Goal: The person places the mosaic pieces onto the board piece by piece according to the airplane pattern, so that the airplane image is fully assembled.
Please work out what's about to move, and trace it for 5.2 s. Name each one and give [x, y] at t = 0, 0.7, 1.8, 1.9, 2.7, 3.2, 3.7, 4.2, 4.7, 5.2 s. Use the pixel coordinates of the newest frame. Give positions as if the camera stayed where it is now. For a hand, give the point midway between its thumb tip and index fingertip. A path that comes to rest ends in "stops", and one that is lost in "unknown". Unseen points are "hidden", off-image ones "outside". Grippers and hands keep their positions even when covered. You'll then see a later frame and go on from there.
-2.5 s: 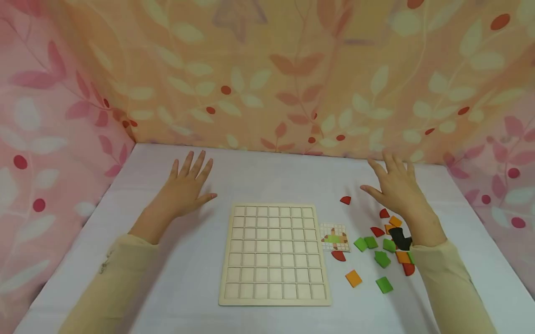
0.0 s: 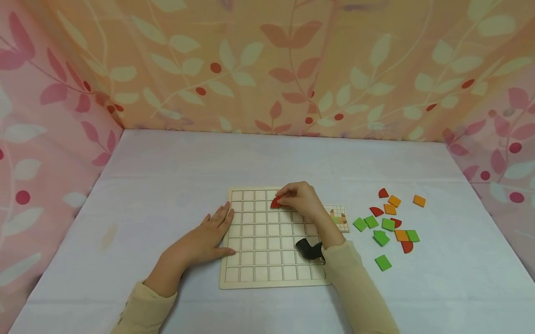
orange square tile: [390, 210] [390, 210] [390, 210] [390, 210] [390, 210] [390, 207] [389, 208] [390, 206] [385, 198] [361, 198]
right hand: [275, 200] [274, 204] [338, 201] [349, 201] [395, 206] [395, 208] [394, 210] [397, 205] [389, 198] [366, 197]

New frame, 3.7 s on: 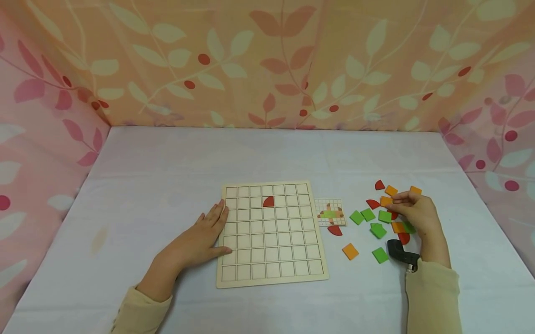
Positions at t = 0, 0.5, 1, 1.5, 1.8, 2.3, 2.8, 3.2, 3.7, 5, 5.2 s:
orange square tile: [386, 201] [387, 199] [383, 192] [359, 192] [335, 193] [299, 199] [274, 207] [271, 211] stops
right hand: [391, 203] [394, 198] [386, 191] [363, 191] [339, 192] [301, 197] [276, 206] [273, 210] [271, 211] [316, 203] [332, 201]

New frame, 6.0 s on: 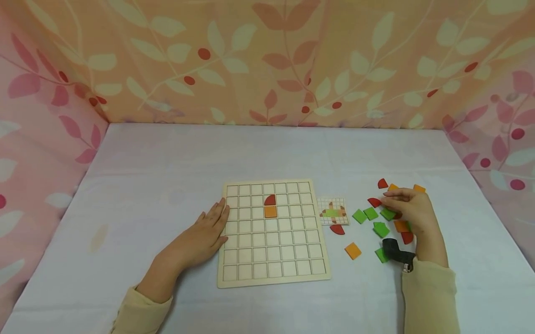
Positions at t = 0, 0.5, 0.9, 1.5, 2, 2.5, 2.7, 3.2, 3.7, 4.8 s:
red quarter-circle tile: [374, 201] [374, 201] [376, 201] [376, 196] [368, 192] [357, 192] [346, 192] [314, 192] [276, 204] [246, 225]
right hand: [382, 198] [379, 201] [378, 202] [382, 196] [374, 191] [361, 191] [349, 192] [317, 192] [277, 204] [246, 221]

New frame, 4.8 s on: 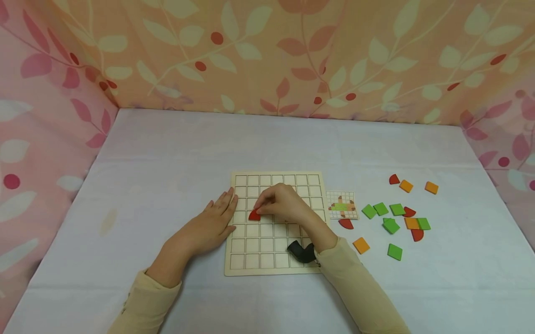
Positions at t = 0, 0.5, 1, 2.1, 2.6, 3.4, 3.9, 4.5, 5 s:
green square tile: [369, 212] [369, 212] [369, 212] [369, 212] [369, 212] [369, 212] [368, 210] [368, 211] [357, 212]
right hand: [254, 213] [253, 214] [253, 215] [314, 202] [347, 199] [372, 207] [370, 211] [374, 209] [360, 212]

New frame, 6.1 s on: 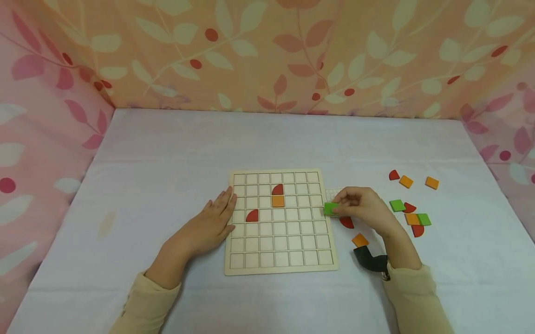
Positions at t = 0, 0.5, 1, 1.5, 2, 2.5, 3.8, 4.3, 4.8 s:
green square tile: [331, 209] [291, 213] [272, 213] [268, 214] stops
right hand: [334, 209] [294, 213] [274, 212] [269, 213] [268, 214] [284, 209] [377, 195] [382, 202] [381, 205]

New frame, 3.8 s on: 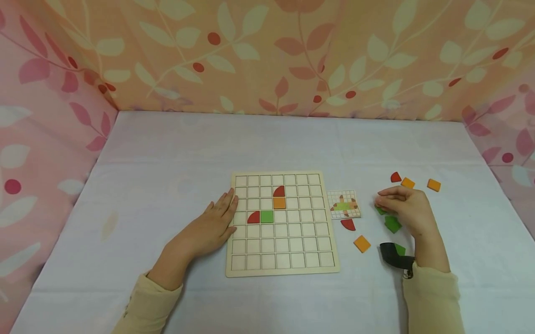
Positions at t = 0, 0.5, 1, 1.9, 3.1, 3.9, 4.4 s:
green square tile: [381, 209] [382, 207] [382, 207] [378, 203] [325, 204] [298, 208] [284, 214]
right hand: [378, 197] [384, 204] [382, 207] [379, 202] [329, 204] [301, 208] [287, 213]

